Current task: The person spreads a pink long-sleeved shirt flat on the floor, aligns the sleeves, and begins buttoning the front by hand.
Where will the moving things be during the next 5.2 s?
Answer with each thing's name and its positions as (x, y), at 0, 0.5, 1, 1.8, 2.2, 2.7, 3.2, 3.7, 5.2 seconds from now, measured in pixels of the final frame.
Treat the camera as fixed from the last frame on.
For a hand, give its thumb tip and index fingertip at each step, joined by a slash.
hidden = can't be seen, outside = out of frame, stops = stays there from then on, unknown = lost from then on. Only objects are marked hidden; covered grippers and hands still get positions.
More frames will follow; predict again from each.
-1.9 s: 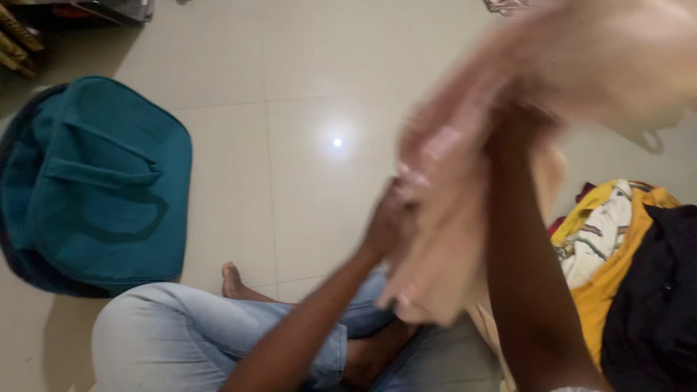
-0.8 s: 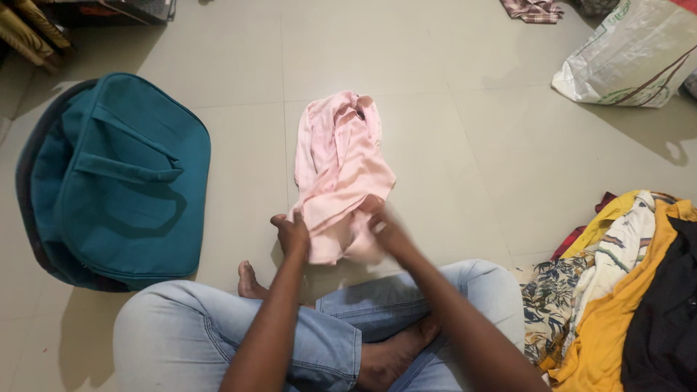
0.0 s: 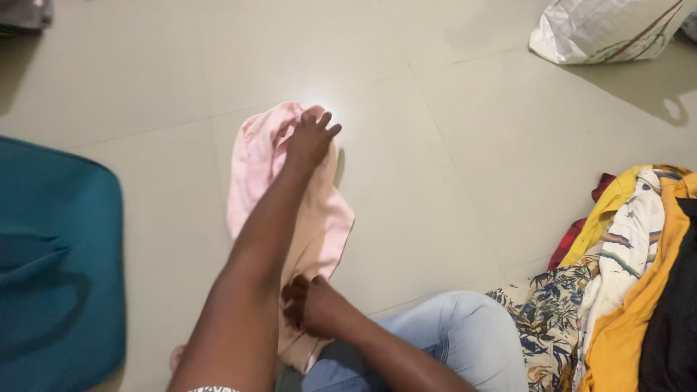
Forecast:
pink long-sleeved shirt: (308, 223) (295, 238) (283, 215) (291, 253) (297, 257) (313, 239) (300, 235) (300, 269) (149, 218)
left hand: (328, 134)/(335, 125) (292, 137)/(293, 135) (260, 40)/(255, 39) (271, 319)/(269, 306) (249, 247)/(249, 249) (276, 142)/(283, 138) (232, 71)/(213, 43) (229, 152)/(267, 127) outside
right hand: (300, 322)/(296, 320) (295, 324)/(284, 315) (293, 320)/(284, 312) (330, 261)/(337, 246) (368, 243)/(375, 233) (300, 306)/(291, 293) (312, 328)/(303, 322) (340, 252)/(350, 222) (314, 311)/(316, 281)

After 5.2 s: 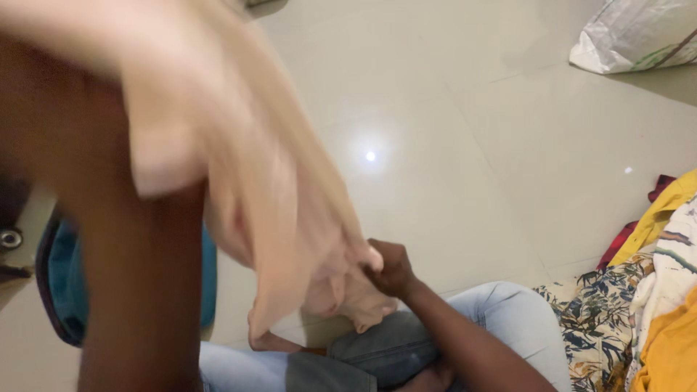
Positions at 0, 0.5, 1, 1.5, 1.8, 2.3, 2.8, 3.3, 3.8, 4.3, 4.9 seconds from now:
pink long-sleeved shirt: (256, 163) (344, 184) (337, 188) (329, 192) (320, 191) (320, 186) (322, 183) (335, 201) (332, 210) (341, 196) (348, 198)
left hand: (201, 47)/(157, 16) (321, 185)/(311, 167) (321, 265)/(317, 251) (273, 259)/(274, 256) (310, 250)/(305, 240) (304, 252)/(297, 241) (296, 253)/(285, 241) (306, 252)/(301, 237) (317, 245)/(306, 226) (328, 179)/(318, 161) (312, 173)/(293, 159)
right hand: (355, 265)/(357, 241) (369, 233)/(385, 215) (381, 242)/(393, 228) (413, 201)/(411, 197) (351, 256)/(340, 250) (386, 264)/(389, 256) (487, 199)/(509, 186) (372, 258)/(387, 231) (386, 243)/(388, 240) (396, 173)/(400, 153) (396, 167)/(407, 147)

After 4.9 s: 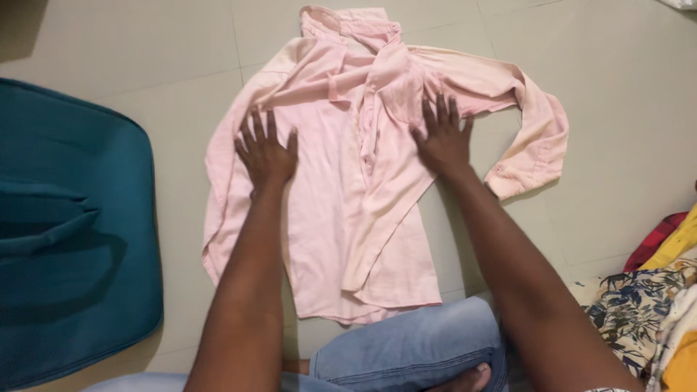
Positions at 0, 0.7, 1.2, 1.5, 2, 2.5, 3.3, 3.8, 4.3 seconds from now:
pink long-sleeved shirt: (343, 169) (329, 144) (320, 151) (333, 188) (332, 203) (326, 198) stops
left hand: (295, 131)/(266, 108) (260, 112)/(232, 91) (302, 248)/(262, 246) (303, 281)/(286, 274) (259, 310)/(239, 292) (284, 314)/(267, 272) (336, 290)/(313, 251) (341, 292)/(323, 252) (340, 292)/(320, 251)
right hand: (411, 129)/(428, 100) (369, 145)/(373, 109) (375, 224)/(395, 232) (408, 249)/(411, 244) (480, 240)/(495, 226) (383, 321)/(392, 308) (501, 178)/(549, 148) (469, 148)/(482, 133) (483, 108)/(499, 96)

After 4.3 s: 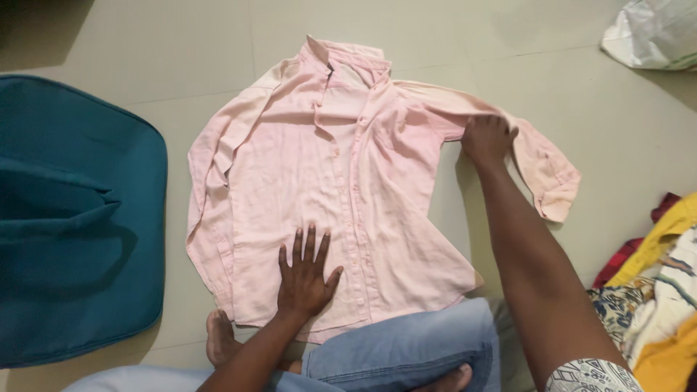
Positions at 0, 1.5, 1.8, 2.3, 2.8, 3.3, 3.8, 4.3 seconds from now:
pink long-sleeved shirt: (332, 191) (340, 182) (343, 182) (345, 181) (346, 180) (345, 179) (344, 180) (347, 174)
right hand: (466, 124)/(479, 115) (428, 117)/(439, 95) (402, 87)/(405, 86) (374, 89)/(373, 88) (336, 84)/(339, 70) (357, 102)/(358, 92) (362, 103)/(359, 92) (341, 82)/(345, 88)

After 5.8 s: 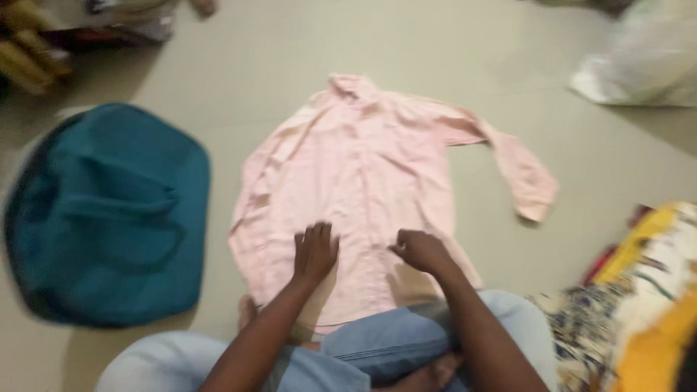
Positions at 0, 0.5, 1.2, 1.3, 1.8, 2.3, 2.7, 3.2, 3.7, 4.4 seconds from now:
pink long-sleeved shirt: (357, 201) (369, 199) (366, 199) (366, 202) (363, 203) (373, 199) (367, 203) stops
left hand: (337, 240)/(329, 228) (257, 170)/(252, 166) (269, 156)/(262, 153) (263, 157)/(257, 155) (231, 111)/(219, 92) (304, 166)/(286, 149) (326, 186)/(312, 167) (322, 185)/(308, 165) (325, 182)/(311, 163) (324, 176)/(310, 162)
right hand: (393, 250)/(404, 248) (373, 266)/(382, 263) (373, 264)/(382, 262) (373, 264)/(383, 263) (372, 263)/(381, 262) (518, 181)/(528, 174) (536, 175)/(539, 174) (588, 143)/(618, 134) (438, 183)/(449, 161) (365, 215)/(369, 188)

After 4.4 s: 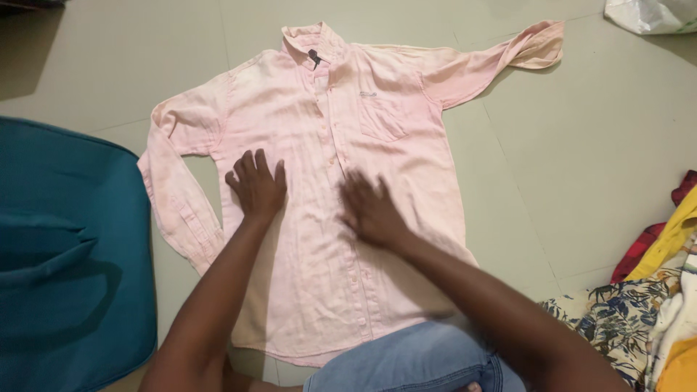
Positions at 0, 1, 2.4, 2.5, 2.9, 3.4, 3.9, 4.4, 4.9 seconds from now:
pink long-sleeved shirt: (338, 194) (335, 194) (331, 189) (329, 192) (332, 199) (338, 181) (329, 180) (333, 191) (325, 196)
left hand: (285, 169)/(264, 152) (320, 102)/(314, 84) (305, 68)/(302, 74) (298, 71)/(294, 71) (358, 164)/(350, 133) (350, 149)/(339, 120) (239, 321)/(246, 313) (255, 316)/(255, 316) (339, 335)/(340, 328)
right hand: (339, 217)/(341, 182) (323, 248)/(317, 207) (322, 249)/(316, 211) (321, 250)/(315, 212) (326, 252)/(320, 215) (357, 209)/(362, 177) (395, 291)/(401, 282) (421, 299)/(424, 283) (372, 318)/(375, 311)

